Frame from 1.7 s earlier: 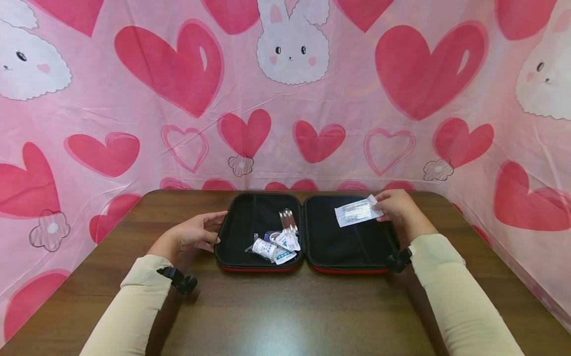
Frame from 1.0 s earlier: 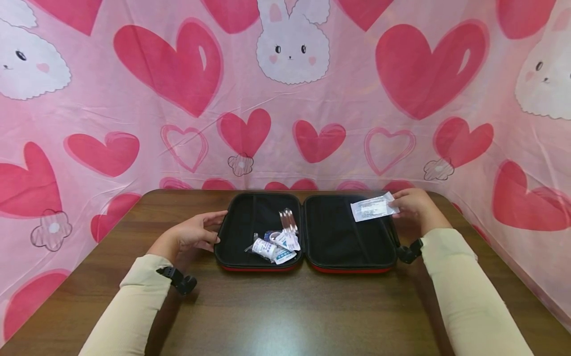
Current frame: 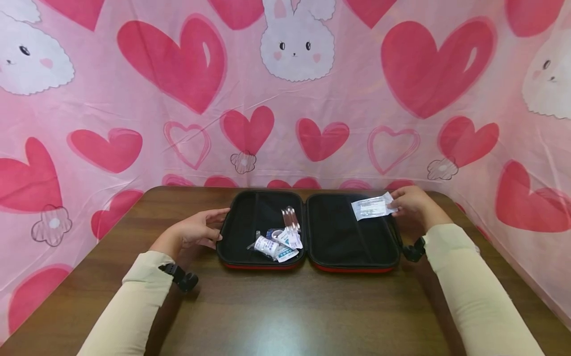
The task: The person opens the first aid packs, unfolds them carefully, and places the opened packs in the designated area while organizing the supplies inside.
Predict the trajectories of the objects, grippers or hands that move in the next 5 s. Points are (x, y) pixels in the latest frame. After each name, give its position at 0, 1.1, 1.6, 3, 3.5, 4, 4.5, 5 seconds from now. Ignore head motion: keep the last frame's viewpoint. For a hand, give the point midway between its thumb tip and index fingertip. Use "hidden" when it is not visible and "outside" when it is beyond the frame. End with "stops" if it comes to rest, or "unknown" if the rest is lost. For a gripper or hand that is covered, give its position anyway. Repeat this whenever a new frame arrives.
flat white dressing packet: (374, 207) (365, 208) (359, 207) (335, 211) (332, 211) (330, 211) (335, 215) (335, 215)
right hand: (391, 205) (382, 206) (374, 206) (356, 211) (355, 214) (356, 211) (350, 207) (333, 215)

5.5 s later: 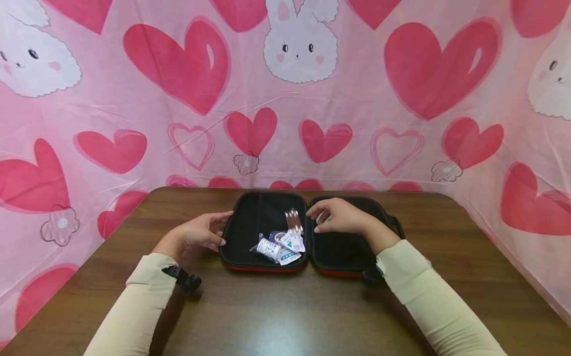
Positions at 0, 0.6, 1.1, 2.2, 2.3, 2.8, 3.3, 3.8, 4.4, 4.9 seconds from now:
wrapped gauze roll: (269, 248) (269, 248) (270, 250) (280, 242) (280, 240) (287, 228) (309, 233) (337, 229) (368, 226) (384, 230)
right hand: (311, 225) (288, 242) (274, 255) (283, 249) (284, 246) (292, 234) (318, 235) (346, 233) (378, 231) (395, 233)

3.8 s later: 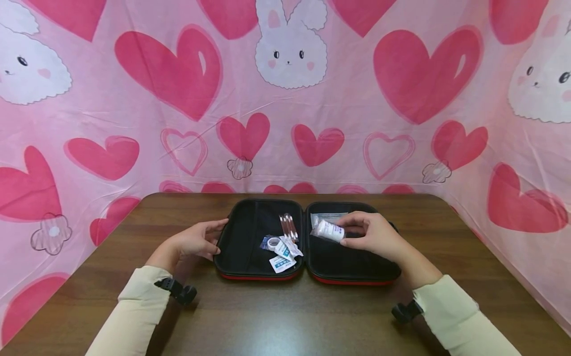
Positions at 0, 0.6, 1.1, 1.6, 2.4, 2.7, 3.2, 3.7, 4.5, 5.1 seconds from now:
wrapped gauze roll: (330, 231) (360, 227) (375, 231) (374, 236) (361, 236) (358, 238) (351, 240) (346, 239) (336, 239) (336, 239)
right hand: (339, 235) (370, 232) (386, 234) (384, 237) (369, 237) (366, 241) (361, 240) (359, 240) stops

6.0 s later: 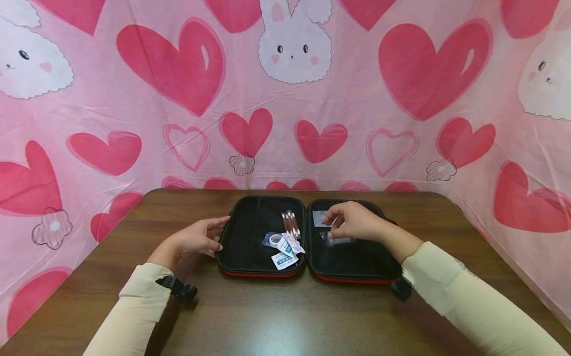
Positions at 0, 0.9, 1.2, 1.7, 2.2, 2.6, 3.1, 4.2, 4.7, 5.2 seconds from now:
white adhesive bandage strip: (294, 243) (293, 243) (290, 241) (288, 240) (291, 238) (300, 235) (309, 233) (361, 232) (384, 239) (378, 248)
right hand: (327, 232) (297, 253) (300, 249) (295, 256) (298, 246) (310, 236) (323, 231) (380, 229) (402, 235) (394, 245)

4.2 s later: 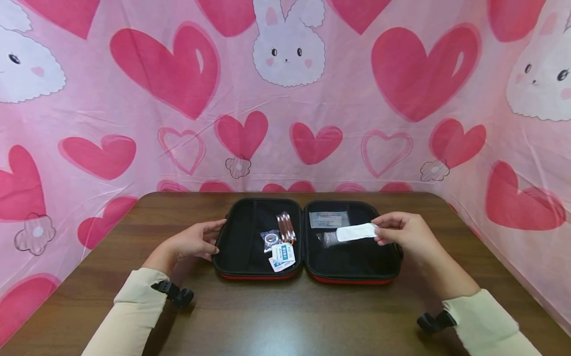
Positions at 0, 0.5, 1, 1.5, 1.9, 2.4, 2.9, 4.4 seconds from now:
white adhesive bandage strip: (357, 232) (380, 240) (374, 249) (361, 254) (355, 255) (345, 256) (342, 252) (335, 254)
right hand: (376, 229) (398, 234) (390, 245) (376, 250) (371, 253) (363, 256) (360, 254) (326, 240)

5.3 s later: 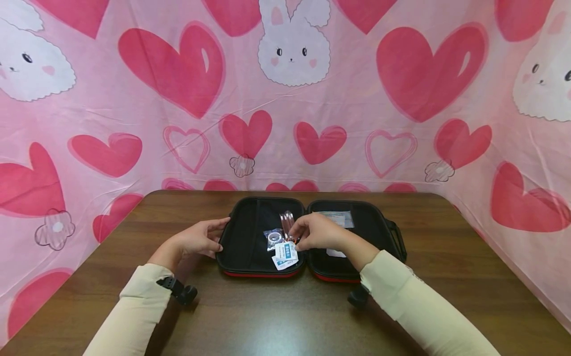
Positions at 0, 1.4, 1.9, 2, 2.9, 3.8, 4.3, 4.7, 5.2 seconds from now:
blue and white wipe sachet: (286, 252) (296, 248) (309, 247) (312, 248) (348, 247) (380, 251) (385, 258) (378, 263) (363, 265)
right hand: (293, 246) (299, 242) (312, 241) (316, 243) (354, 241) (387, 245) (391, 251) (382, 257) (374, 261)

